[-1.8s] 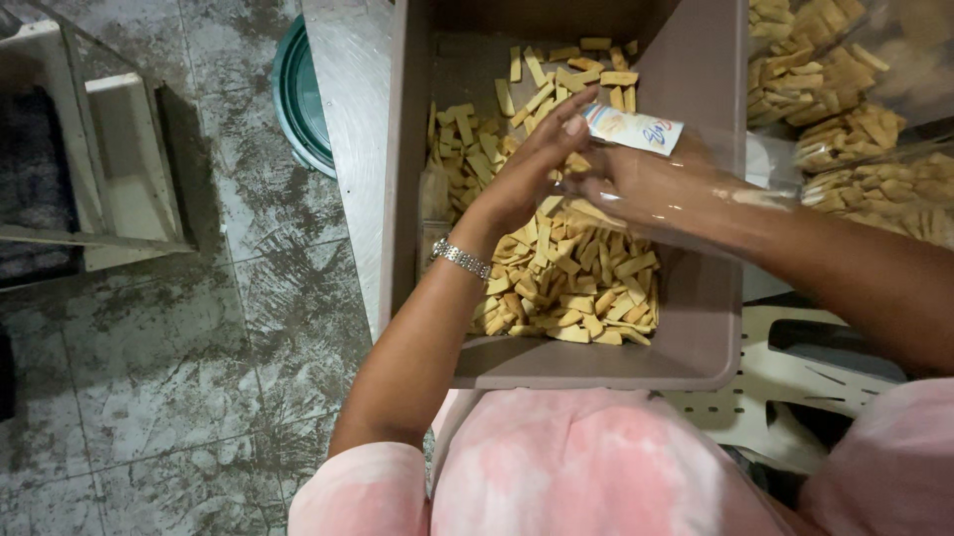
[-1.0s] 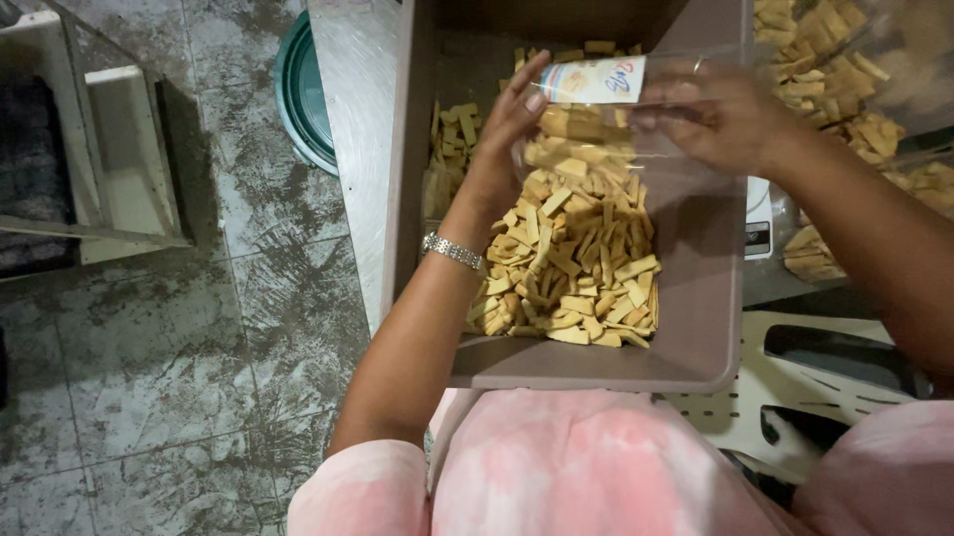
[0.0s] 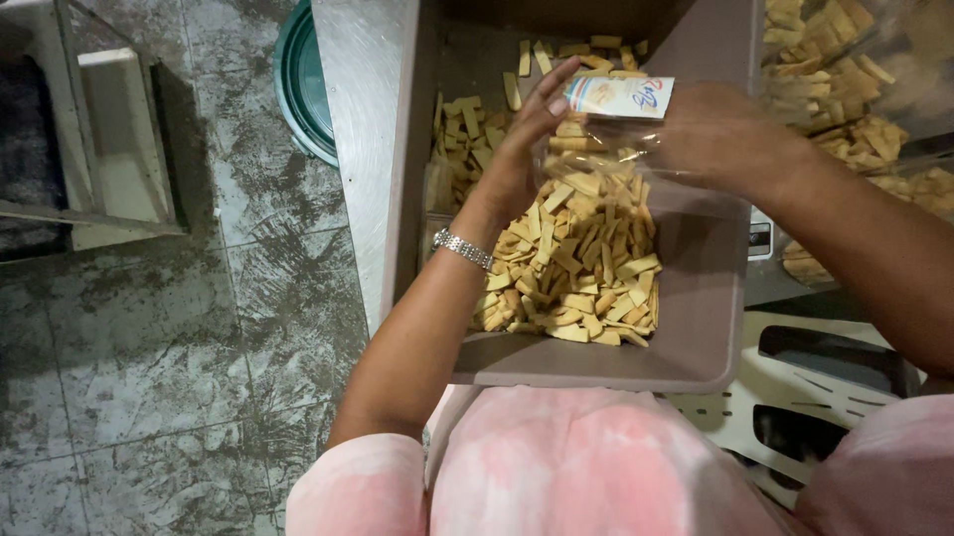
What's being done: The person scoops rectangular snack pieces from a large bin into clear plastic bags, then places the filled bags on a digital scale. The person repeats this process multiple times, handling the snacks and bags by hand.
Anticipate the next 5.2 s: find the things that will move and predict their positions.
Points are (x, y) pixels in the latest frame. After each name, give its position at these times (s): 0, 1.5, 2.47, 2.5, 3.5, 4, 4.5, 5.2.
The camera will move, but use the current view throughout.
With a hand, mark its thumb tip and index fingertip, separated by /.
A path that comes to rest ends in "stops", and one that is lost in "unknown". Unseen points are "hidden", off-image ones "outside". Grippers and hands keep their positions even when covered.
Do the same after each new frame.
clear plastic snack bag with label: (634, 134) (554, 28) (562, 36) (561, 37) (557, 33) (567, 34) stops
left hand: (572, 108)/(577, 62) (425, 33)/(437, 13) (425, 34)/(440, 17) (425, 33)/(440, 16) stops
right hand: (633, 151)/(602, 133) (578, 101)/(589, 82) (576, 109)/(585, 89) (575, 110)/(584, 89) (590, 113)/(601, 89) (581, 130)/(592, 102) (589, 121)/(600, 103) (583, 109)/(590, 105)

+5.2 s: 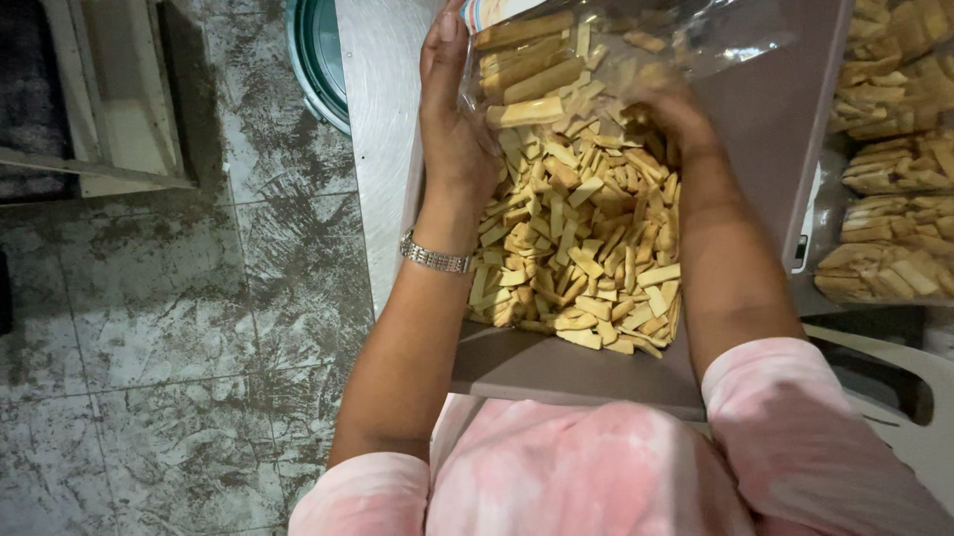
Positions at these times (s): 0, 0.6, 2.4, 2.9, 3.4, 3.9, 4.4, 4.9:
clear plastic snack bag with label: (623, 52) (621, 57) (615, 37) (626, 73) (649, 104) (646, 140) (680, 152) (689, 173)
handful of rectangular snack pieces: hidden (630, 98) outside (779, 71) (732, 120) (667, 163) (660, 136) (635, 156)
left hand: (444, 41)/outside (448, 42)/outside (459, 30)/outside (480, 43)/outside (497, 50)/outside (547, 61)/(564, 12) (601, 116)/(591, 36) (604, 114)/(624, 49)
right hand: (618, 102)/(626, 94) (604, 99)/(624, 73) outside (747, 112)/(785, 27) (712, 174)/(716, 71) (651, 203)/(665, 122) (646, 183)/(676, 99) (665, 163)/(667, 115)

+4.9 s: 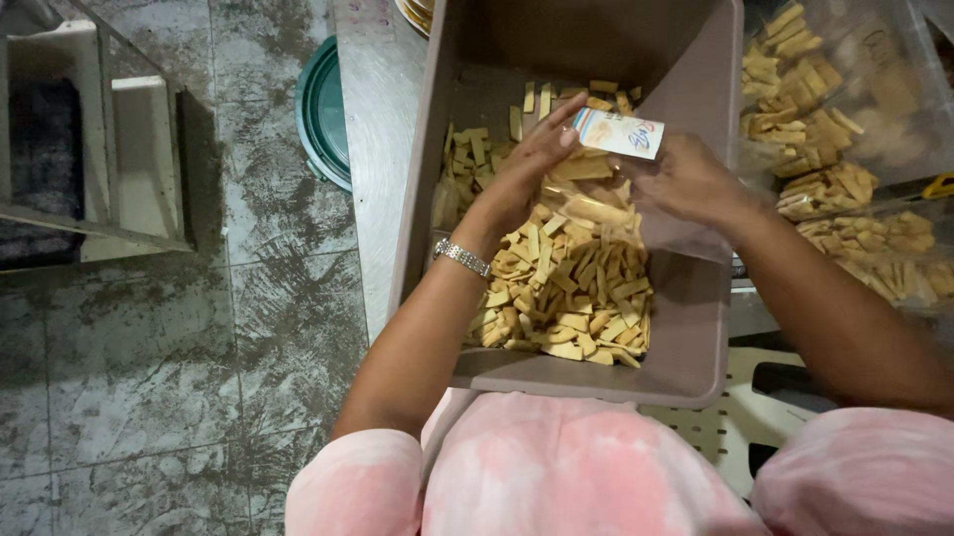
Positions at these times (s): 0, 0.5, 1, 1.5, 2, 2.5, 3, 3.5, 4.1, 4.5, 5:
clear plastic snack bag with label: (634, 179) (638, 172) (636, 179) (629, 165) (632, 166) (636, 163) (646, 173) (642, 173) (642, 158) (649, 175) (643, 157)
left hand: (565, 129)/(576, 97) (566, 128)/(574, 95) (559, 112)/(575, 91) (552, 116)/(565, 88) (540, 114)/(569, 94) (543, 115)/(569, 95) (548, 118)/(579, 90) (557, 118)/(578, 96) (553, 116)/(577, 90) (571, 131)/(587, 90) (568, 125)/(575, 93)
right hand: (615, 172)/(613, 144) (599, 191)/(599, 154) (599, 202)/(586, 164) (601, 203)/(602, 150) (605, 198)/(590, 152) (609, 193)/(607, 169) (593, 205)/(574, 167) (587, 192)/(581, 162) (629, 178)/(630, 157) (599, 189)/(589, 157) (616, 186)/(607, 154)

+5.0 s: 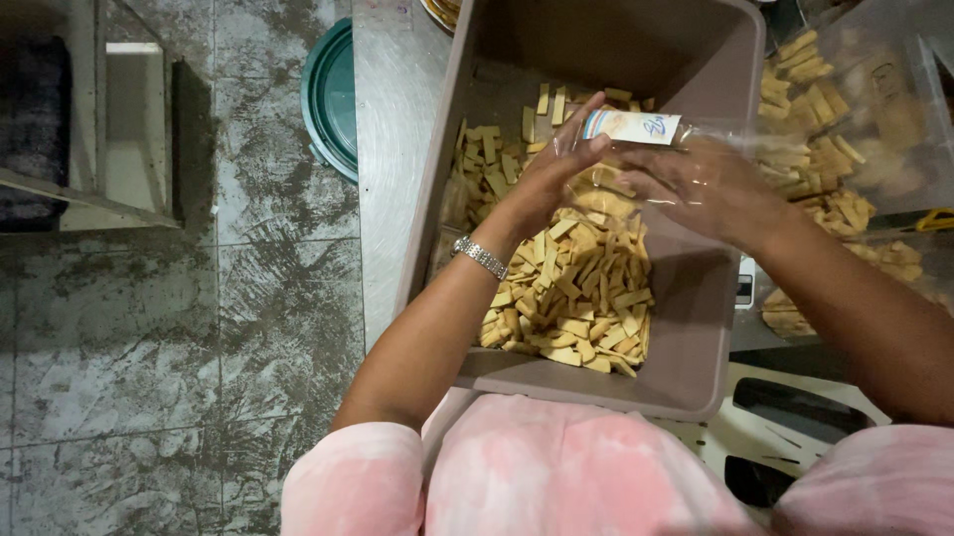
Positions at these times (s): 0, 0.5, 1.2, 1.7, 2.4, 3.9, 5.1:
clear plastic snack bag with label: (659, 167) (666, 200) (671, 194) (663, 173) (651, 163) (581, 110) (598, 122)
left hand: (592, 129)/(595, 98) (580, 116)/(603, 109) (596, 131)/(613, 102) (570, 113)/(594, 93) (566, 115)/(585, 86) (472, 81)/(485, 53) (491, 85)/(505, 64)
right hand: (630, 194)/(620, 161) (608, 227)/(578, 193) (609, 227)/(612, 187) (629, 219)/(602, 172) (659, 161)/(655, 141) (619, 192)/(626, 185) (598, 145)/(596, 166)

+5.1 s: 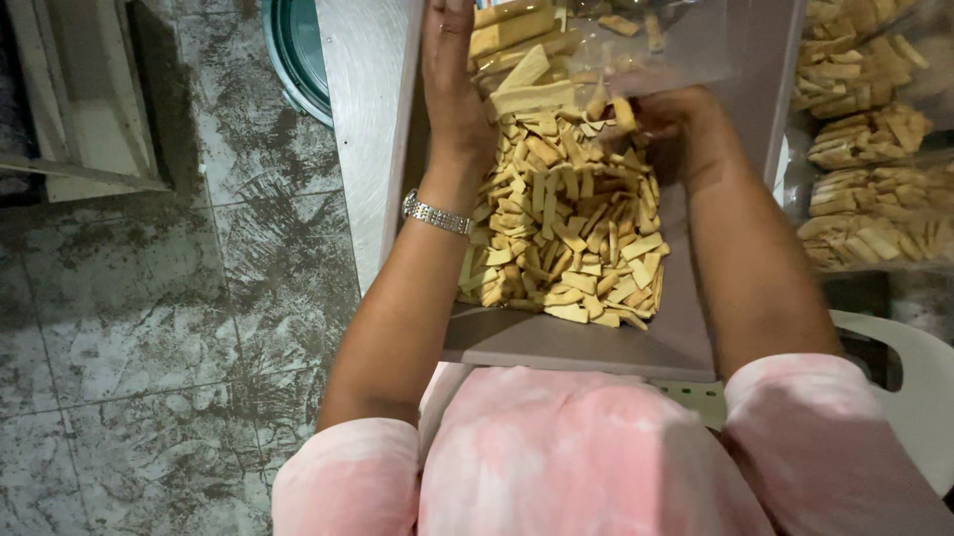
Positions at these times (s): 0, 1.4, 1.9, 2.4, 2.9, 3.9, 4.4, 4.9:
clear plastic snack bag with label: (596, 48) (594, 53) (590, 57) (593, 57) (605, 55) (639, 60) (651, 98) (654, 134)
handful of rectangular snack pieces: hidden hidden hidden (629, 170) (607, 168) (798, 45) (713, 117) (653, 150)
left hand: (451, 11)/outside (444, 18)/outside (441, 23)/outside (444, 19)/outside (458, 14)/outside (496, 16)/outside (531, 44)/outside (548, 32)/outside
right hand: (603, 71)/(601, 97) (584, 147)/(592, 138) (586, 192)/(602, 176) (606, 155)/(640, 133) (586, 172)/(606, 162) (769, 81)/(768, 8) (710, 107)/(693, 50) (678, 147)/(669, 64)

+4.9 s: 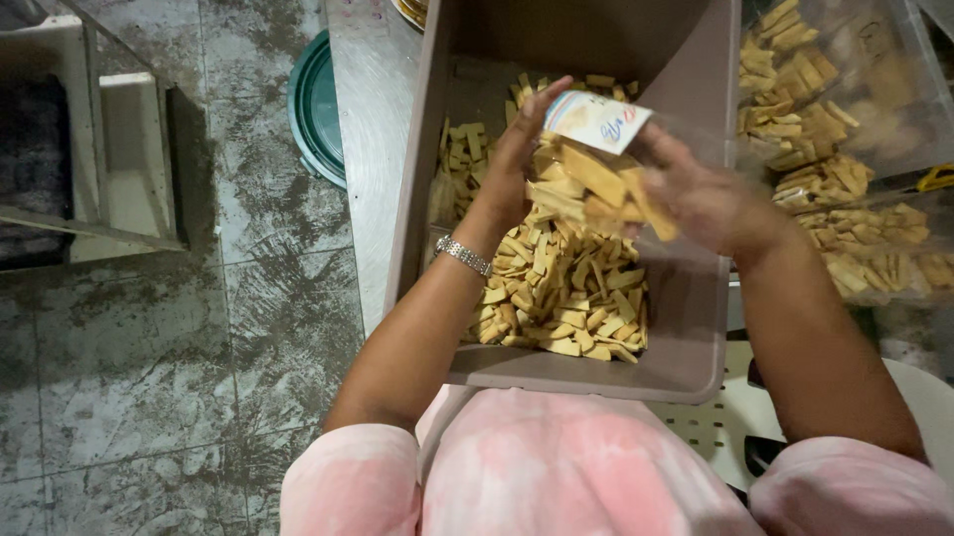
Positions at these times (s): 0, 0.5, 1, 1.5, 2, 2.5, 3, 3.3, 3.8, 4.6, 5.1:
clear plastic snack bag with label: (619, 176) (624, 182) (630, 176) (628, 177) (624, 173) (619, 168) (608, 131) (593, 129) (581, 129) stops
handful of rectangular snack pieces: (619, 188) (600, 179) (608, 175) (603, 185) (582, 186) hidden hidden hidden hidden hidden hidden
handful of rectangular snack pieces: hidden hidden hidden hidden hidden hidden hidden hidden hidden (561, 233) (583, 208)
left hand: (530, 102)/(568, 81) (540, 107)/(567, 84) (530, 103)/(567, 93) (539, 107)/(570, 99) (540, 113)/(568, 97) (526, 103)/(561, 89) (507, 100)/(536, 69) (483, 99)/(500, 70) (470, 99)/(487, 75) (471, 104)/(485, 79) (464, 98)/(483, 76)
right hand: (635, 181)/(625, 125) (637, 201)/(647, 153) (652, 189)/(651, 155) (635, 214)/(630, 167) (632, 205)/(610, 168) (677, 155)/(670, 123) (743, 130)/(732, 121) (646, 145)/(652, 137) (578, 218)/(595, 215) (578, 183)/(557, 206) (589, 177)/(578, 176)

